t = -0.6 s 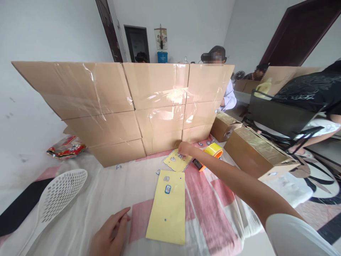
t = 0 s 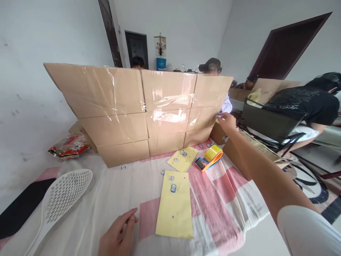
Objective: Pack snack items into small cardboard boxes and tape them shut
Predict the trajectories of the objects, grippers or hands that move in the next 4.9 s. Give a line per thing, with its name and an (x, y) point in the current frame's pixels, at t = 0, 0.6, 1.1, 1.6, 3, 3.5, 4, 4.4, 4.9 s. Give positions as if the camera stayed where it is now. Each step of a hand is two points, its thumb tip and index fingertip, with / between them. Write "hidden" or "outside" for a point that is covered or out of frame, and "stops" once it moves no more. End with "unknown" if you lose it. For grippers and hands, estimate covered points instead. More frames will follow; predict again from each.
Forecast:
small brown cardboard box: (83, 134) (83, 134) (83, 134) (83, 134) (58, 133) outside (129, 218) (122, 218) (115, 225)
red and white snack bag: (70, 146) (70, 146) (70, 146) (70, 146) (70, 146) (70, 146) (70, 146) (65, 143) outside
left hand: (133, 217)/(135, 213) (132, 217)/(134, 214) (130, 219)/(133, 215) (129, 219)/(133, 215) (31, 132)/(31, 131) outside (83, 156)/(79, 153) (67, 140)/(64, 143) unknown
right hand: (219, 118)/(218, 117) (220, 115)/(220, 114) (220, 116)/(221, 113) (193, 132)/(195, 134) unknown

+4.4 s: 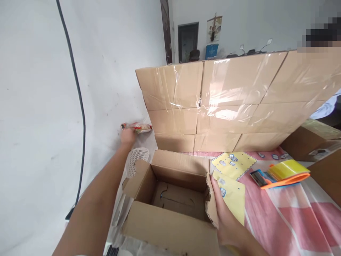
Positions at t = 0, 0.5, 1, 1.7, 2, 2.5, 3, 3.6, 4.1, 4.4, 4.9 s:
small brown cardboard box: (172, 199) (169, 204) (175, 206) (187, 198) (185, 202) (184, 206) (185, 198) (186, 193) (188, 190) (173, 173) (181, 174)
red and white snack bag: (137, 128) (101, 143) (181, 196) (185, 189) (192, 194) (183, 190) hidden hidden hidden hidden hidden
orange and blue tape dispenser with yellow tape: (281, 174) (281, 174) (281, 174) (281, 174) (281, 174) (281, 174) (281, 174) (281, 174) (279, 176) (266, 178) (255, 187)
left hand: (139, 126)/(137, 128) (30, 139)/(32, 137) (160, 177)/(161, 181) (159, 179)/(165, 181) (186, 188)/(177, 203) (147, 210)/(153, 177) (165, 183)/(158, 171) (198, 216)/(193, 200) (202, 208)/(195, 183) (186, 179)/(177, 165) (251, 203)/(249, 203)
right hand: (201, 230)/(213, 179) (195, 235)/(211, 176) (196, 234)/(214, 176) (198, 222)/(219, 178) (202, 218)/(210, 190) (214, 198)/(222, 172) (223, 194)/(206, 185) (281, 191)/(279, 184) (278, 162)/(280, 164) (267, 168)/(261, 165) (262, 186)/(247, 182)

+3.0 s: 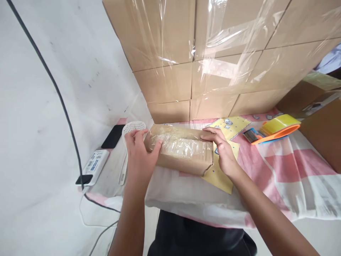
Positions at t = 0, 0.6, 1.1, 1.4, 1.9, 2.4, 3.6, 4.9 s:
small brown cardboard box: (180, 149) (179, 147) (179, 144) (163, 134) stops
orange and blue tape dispenser with yellow tape: (273, 129) (273, 129) (271, 131) (259, 132) (247, 140) (257, 135) (273, 133) (263, 136)
strip of clear tape: hidden hidden hidden hidden hidden (244, 154) (246, 157) (183, 148)
left hand: (161, 143)/(152, 133) (193, 166)/(188, 154) (197, 160)/(191, 140) (182, 140)/(172, 128) (242, 154)/(240, 155) (247, 153)/(243, 162) (237, 170)/(233, 181) (186, 144)/(180, 143)
right hand: (217, 145)/(201, 141) (272, 138)/(271, 133) (273, 118)/(274, 120) (261, 123)/(257, 121) (255, 136)/(241, 135) (259, 131)/(247, 129) (277, 125)/(268, 127) (289, 122)/(274, 133)

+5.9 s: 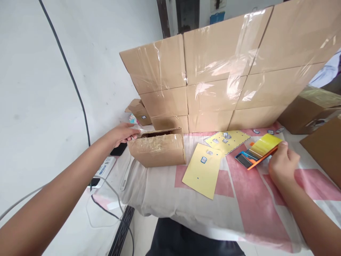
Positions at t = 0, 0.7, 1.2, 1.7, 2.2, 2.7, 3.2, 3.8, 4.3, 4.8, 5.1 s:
small brown cardboard box: (158, 148) (158, 148) (158, 150) (157, 150) (156, 152) (155, 153) (157, 152) (155, 152) (153, 150) stops
strip of clear tape: (145, 129) (145, 131) (143, 131) (145, 138) (150, 143) (153, 142) stops
left hand: (142, 133)/(135, 127) (143, 136)/(139, 130) (142, 136)/(138, 129) (144, 147)/(141, 135) (137, 157)/(142, 147) (136, 146)/(143, 143) (145, 148)/(144, 138) (111, 145)/(114, 143) (131, 141)/(127, 140) (135, 143)/(131, 141) (136, 143)/(131, 141)
right hand: (282, 145)/(279, 156) (258, 137)/(260, 142) (159, 145)/(163, 147) (161, 143)/(163, 144) (163, 142)/(165, 144) (166, 140)/(164, 144) (165, 140)/(164, 143) stops

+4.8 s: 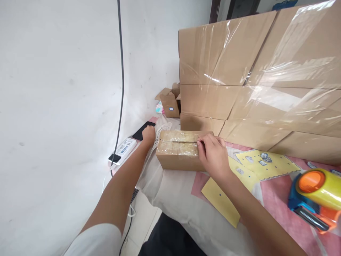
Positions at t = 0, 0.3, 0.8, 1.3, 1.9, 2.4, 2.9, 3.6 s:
small brown cardboard box: (182, 150) (183, 150) (183, 150) (186, 153) (192, 147) (193, 147) stops
small blue and white sticker: hidden hidden hidden hidden hidden hidden (251, 168) (230, 158)
left hand: (157, 133)/(153, 130) (157, 133)/(153, 130) (158, 132)/(154, 129) (147, 130)/(151, 129) (166, 142)/(167, 132) (166, 143)/(166, 135) (167, 146)/(170, 137) (168, 145)/(168, 135)
right hand: (201, 142)/(198, 145) (201, 142)/(198, 145) (201, 142)/(198, 145) (213, 140)/(213, 140) (282, 181)/(274, 182) (246, 172)/(238, 170) (248, 167)/(249, 174) (232, 163)/(229, 157)

